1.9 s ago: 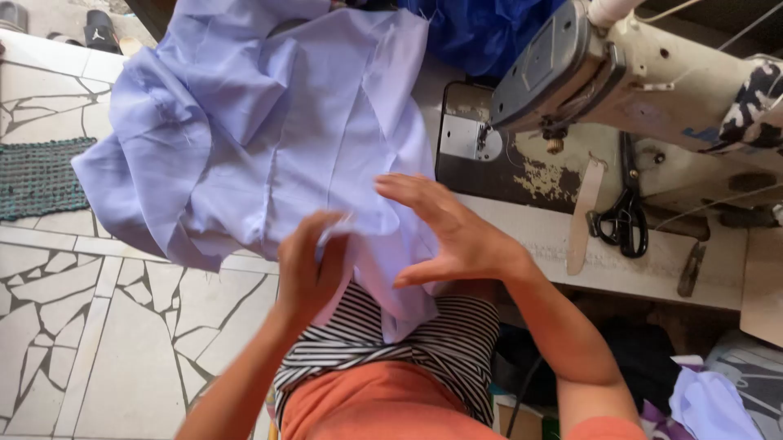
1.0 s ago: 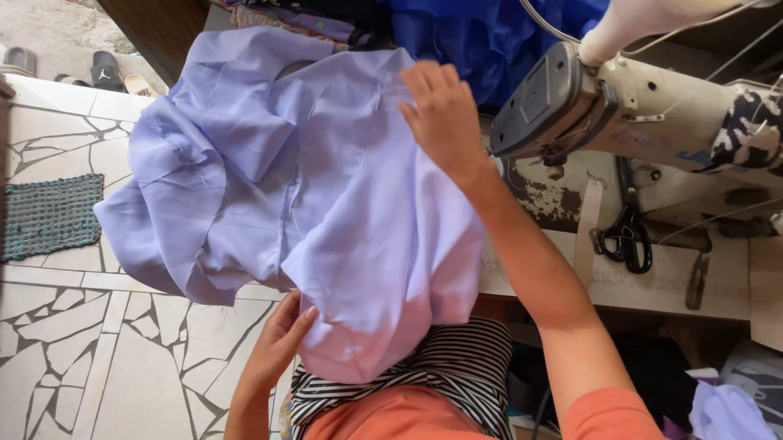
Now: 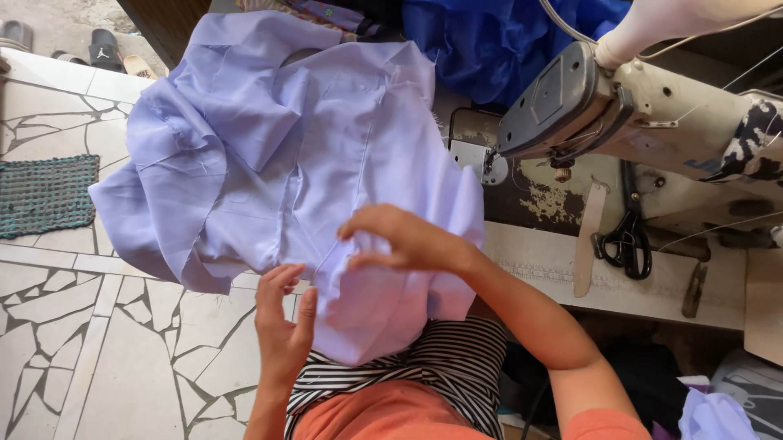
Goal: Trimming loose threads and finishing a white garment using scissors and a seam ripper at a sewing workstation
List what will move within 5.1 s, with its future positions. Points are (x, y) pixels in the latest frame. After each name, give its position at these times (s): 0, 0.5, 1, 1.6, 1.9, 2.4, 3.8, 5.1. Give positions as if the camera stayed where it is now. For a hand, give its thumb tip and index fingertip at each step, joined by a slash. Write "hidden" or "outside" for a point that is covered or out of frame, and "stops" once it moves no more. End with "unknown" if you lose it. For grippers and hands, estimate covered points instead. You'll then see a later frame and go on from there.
lavender garment: (300, 183) (301, 179) (303, 177) (326, 167) (326, 169) (325, 172) (320, 172) (320, 208)
black tailor scissors: (630, 220) (630, 220) (630, 220) (633, 228) (637, 229) (653, 277) (490, 255) (619, 260)
left hand: (311, 292)/(302, 269) (328, 273)/(324, 290) (327, 296)/(335, 299) (435, 242)/(434, 224) (425, 209)/(418, 211) (421, 218)/(418, 204) (410, 205)/(410, 209) (427, 431)/(440, 408)
right hand: (352, 267)/(342, 239) (362, 170)/(375, 170) (472, 192)/(478, 199) (625, 260)/(639, 252) (626, 261)/(647, 253) (649, 322)/(664, 305) (516, 302)/(524, 274) (433, 203)/(443, 213)

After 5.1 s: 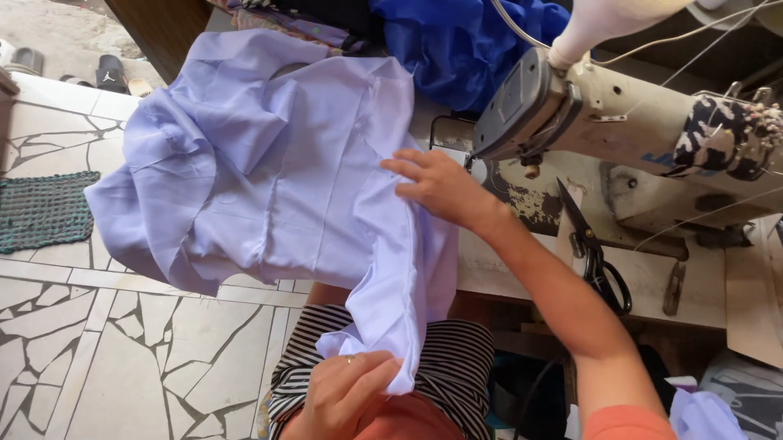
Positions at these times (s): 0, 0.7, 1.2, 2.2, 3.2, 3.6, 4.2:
lavender garment: (288, 183) (272, 173) (266, 166) (290, 193) (307, 198) (321, 203) (310, 198)
left hand: (383, 385)/(397, 365) (304, 257)/(317, 243) (213, 246)/(228, 212) (254, 364)/(259, 369) (220, 130)/(230, 142) (267, 138)/(268, 139) (248, 121)/(254, 130)
right hand: (401, 186)/(411, 196) (409, 175)/(401, 166) (431, 104)/(438, 109) (439, 237)/(431, 242) (452, 227)/(461, 229) (445, 208)/(447, 199) (405, 112)/(424, 131)

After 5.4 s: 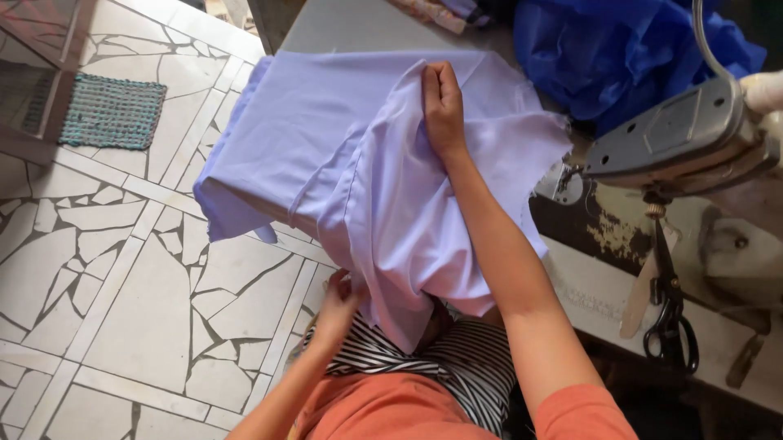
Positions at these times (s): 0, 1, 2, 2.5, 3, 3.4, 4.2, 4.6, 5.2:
lavender garment: (385, 183) (387, 189) (386, 196) (384, 193) (408, 155) (410, 164) (402, 170) (395, 170) (392, 173)
left hand: (364, 284)/(351, 268) (206, 303)/(168, 289) (259, 357)/(264, 356) (200, 302)/(205, 301) (311, 133)/(329, 130) (416, 115)/(425, 81) (414, 95)/(419, 60) (401, 86)/(406, 64) (344, 81)/(337, 67)
right hand: (430, 70)/(426, 84) (526, 51)/(518, 70) (412, 57)/(419, 65) (417, 46)/(425, 51) (447, 254)/(448, 233) (465, 271)/(484, 224) (472, 355)/(461, 348) (501, 322)/(501, 328) (531, 204)/(525, 194)

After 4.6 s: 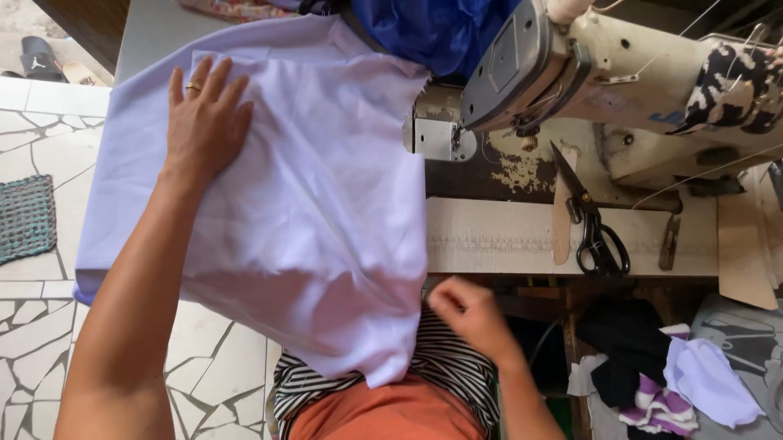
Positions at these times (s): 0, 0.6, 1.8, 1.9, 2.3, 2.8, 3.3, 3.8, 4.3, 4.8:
left hand: (249, 106)/(244, 81) (192, 119)/(180, 107) (170, 101)/(142, 61) (148, 119)/(120, 92) (170, 168)/(156, 135) (167, 193)/(153, 164) (163, 196)/(145, 167) (164, 204)/(147, 176) (178, 212)/(161, 182) (136, 220)/(114, 196)
right hand: (431, 299)/(434, 304) (418, 177)/(411, 169) (415, 168)/(446, 173) (416, 167)/(447, 170) (435, 161)/(463, 163) (440, 165)/(453, 146) (424, 262)/(420, 262) (427, 258)/(441, 265) (455, 243)/(455, 249) (377, 221)/(374, 205)

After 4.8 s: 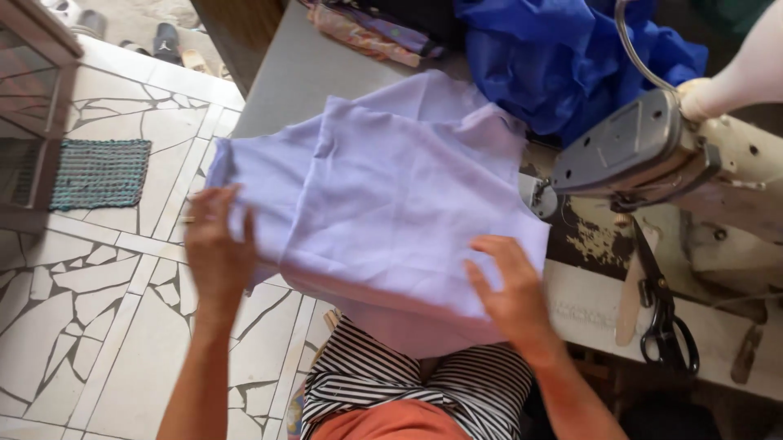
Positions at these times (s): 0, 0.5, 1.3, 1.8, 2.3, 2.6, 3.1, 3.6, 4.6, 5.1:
lavender garment: (391, 214) (388, 209) (381, 217) (339, 251) (389, 249) (386, 234) (383, 228) (381, 221) (389, 224) (402, 231)
left hand: (249, 210)/(240, 185) (219, 173)/(228, 148) unknown
right hand: (464, 262)/(466, 247) (304, 180)/(322, 139) (308, 187)/(324, 144) (358, 316)/(324, 249) (438, 295)/(436, 277) (474, 295)/(459, 288) (427, 231)/(451, 208) (500, 207)/(509, 199) stops

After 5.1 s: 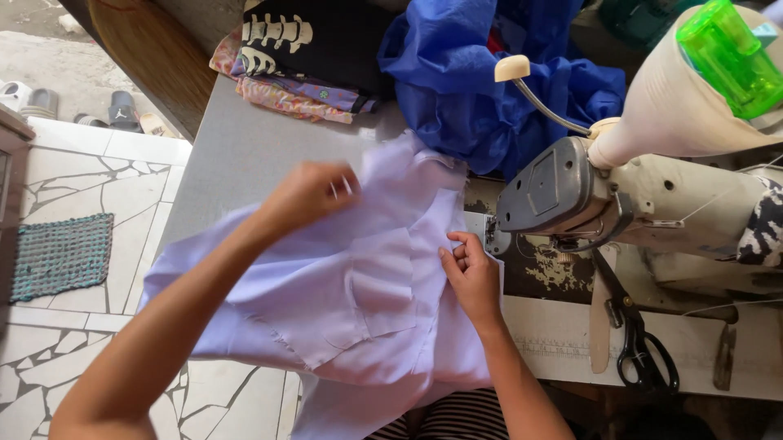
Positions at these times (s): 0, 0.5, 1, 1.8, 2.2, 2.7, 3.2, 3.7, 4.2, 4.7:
lavender garment: (349, 287) (343, 291) (344, 270) (327, 268) (327, 287) (336, 292) (337, 278) (341, 273) (335, 274) (311, 292)
left hand: (345, 187)/(346, 180) (324, 200)/(332, 190) (307, 138)/(307, 123) (253, 190)/(252, 166) (324, 372)/(324, 345) (252, 173)/(251, 165) (238, 158)/(262, 154) (245, 130)/(244, 115) (237, 140)/(249, 129) (204, 193)/(224, 176)
right hand: (444, 251)/(451, 239) (441, 251)/(446, 238) (443, 250)/(447, 239) (440, 249)/(447, 235) (442, 254)/(452, 229) (445, 234)/(433, 219) (436, 231)/(430, 213) (441, 220)/(436, 201) (432, 216)/(426, 199) (434, 237)/(423, 224)

